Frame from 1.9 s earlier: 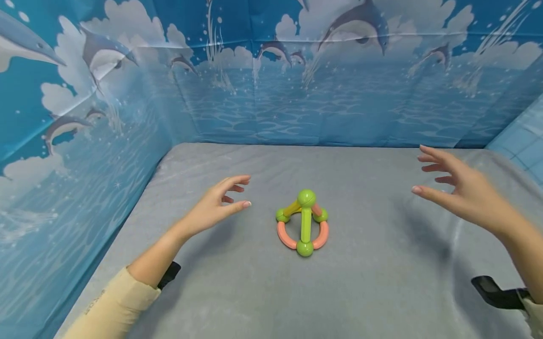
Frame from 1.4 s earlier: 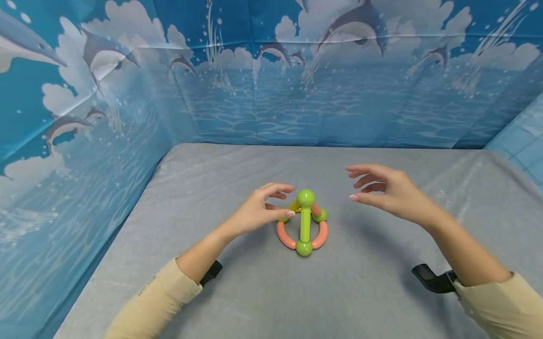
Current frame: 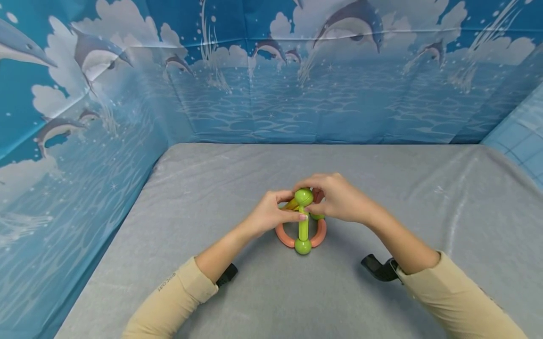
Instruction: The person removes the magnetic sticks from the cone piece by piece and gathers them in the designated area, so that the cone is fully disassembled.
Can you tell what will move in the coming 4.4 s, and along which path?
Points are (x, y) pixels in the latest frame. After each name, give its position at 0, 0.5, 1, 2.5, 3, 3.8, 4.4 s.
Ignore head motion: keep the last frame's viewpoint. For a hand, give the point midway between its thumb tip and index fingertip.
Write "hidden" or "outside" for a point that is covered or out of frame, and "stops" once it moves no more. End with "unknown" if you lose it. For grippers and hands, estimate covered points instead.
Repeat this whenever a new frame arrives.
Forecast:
green magnetic ball: (304, 197) (304, 198) (304, 201) (379, 181) stops
left hand: (315, 210) (315, 210) (315, 208) (317, 208) (315, 207) (314, 206) (293, 205)
right hand: (306, 202) (308, 202) (307, 205) (380, 182) (380, 182) (380, 182) (369, 177)

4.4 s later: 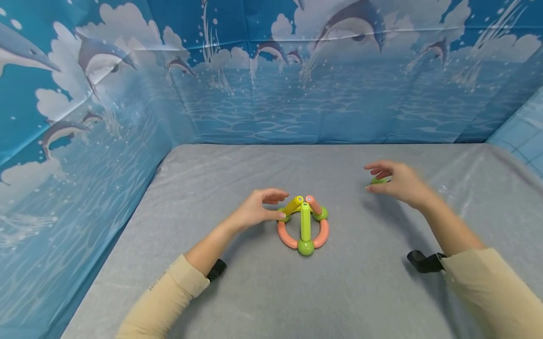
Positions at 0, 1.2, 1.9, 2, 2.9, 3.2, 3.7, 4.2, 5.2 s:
straight pink magnetic stick: (314, 204) (313, 203) (313, 197) (314, 197) (315, 190) (316, 186) (333, 173) (364, 166) (399, 177)
right hand: (372, 178) (321, 212) (320, 207) (321, 206) (321, 203) (322, 200) (338, 183) (370, 175) (405, 186)

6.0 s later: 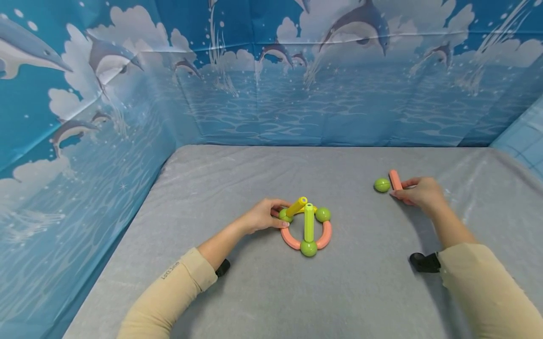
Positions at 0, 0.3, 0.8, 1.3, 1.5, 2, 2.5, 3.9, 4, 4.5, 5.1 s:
straight lime green magnetic stick: (309, 224) (309, 224) (309, 224) (309, 224) (309, 224) (309, 224) (309, 223) (314, 221) (316, 219) (336, 202) (364, 186)
right hand: (406, 191) (406, 190) (410, 183) (389, 185) (372, 192) (335, 222) (316, 233) (318, 231) (320, 229) (339, 216) (368, 198)

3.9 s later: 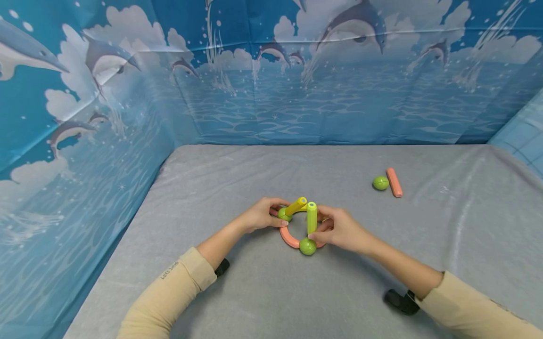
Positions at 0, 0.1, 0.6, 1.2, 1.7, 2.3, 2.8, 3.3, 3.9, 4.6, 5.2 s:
straight lime green magnetic stick: (312, 219) (315, 217) (334, 201) (362, 184) (397, 173) (414, 177) (407, 182) stops
right hand: (317, 230) (319, 227) (337, 214) (366, 196) (400, 183) (420, 186) (420, 191) (418, 191) (414, 181) (349, 190) (307, 208)

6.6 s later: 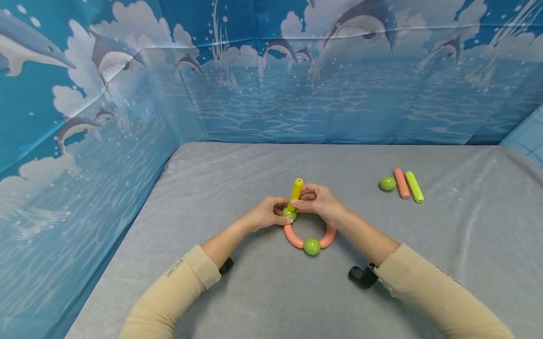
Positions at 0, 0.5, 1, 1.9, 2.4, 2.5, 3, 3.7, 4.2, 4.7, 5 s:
straight yellow magnetic stick: (295, 194) (294, 195) (309, 189) (383, 175) (413, 174) (417, 176) (429, 185) (428, 189) stops
right hand: (301, 200) (300, 198) (316, 192) (388, 175) (417, 173) (421, 174) (437, 183) (435, 187) (437, 185) (405, 169) (359, 181)

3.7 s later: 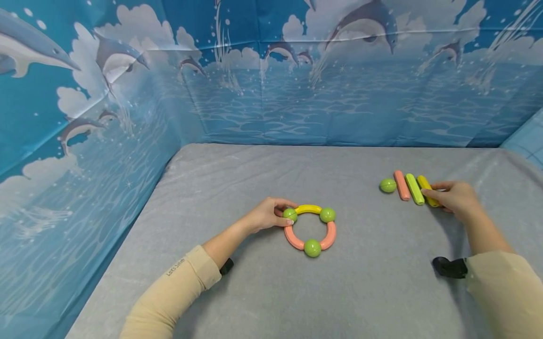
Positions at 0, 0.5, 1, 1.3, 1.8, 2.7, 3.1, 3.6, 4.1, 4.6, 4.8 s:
left hand: (303, 215) (303, 216) (303, 215) (302, 215) (303, 215) (299, 219) (298, 219) (297, 221) (299, 224) (303, 230) (301, 229)
right hand: (436, 189) (438, 187) (406, 171) (360, 182) (314, 205) (296, 218) (300, 219) (301, 219) (306, 209) (314, 206) (323, 204)

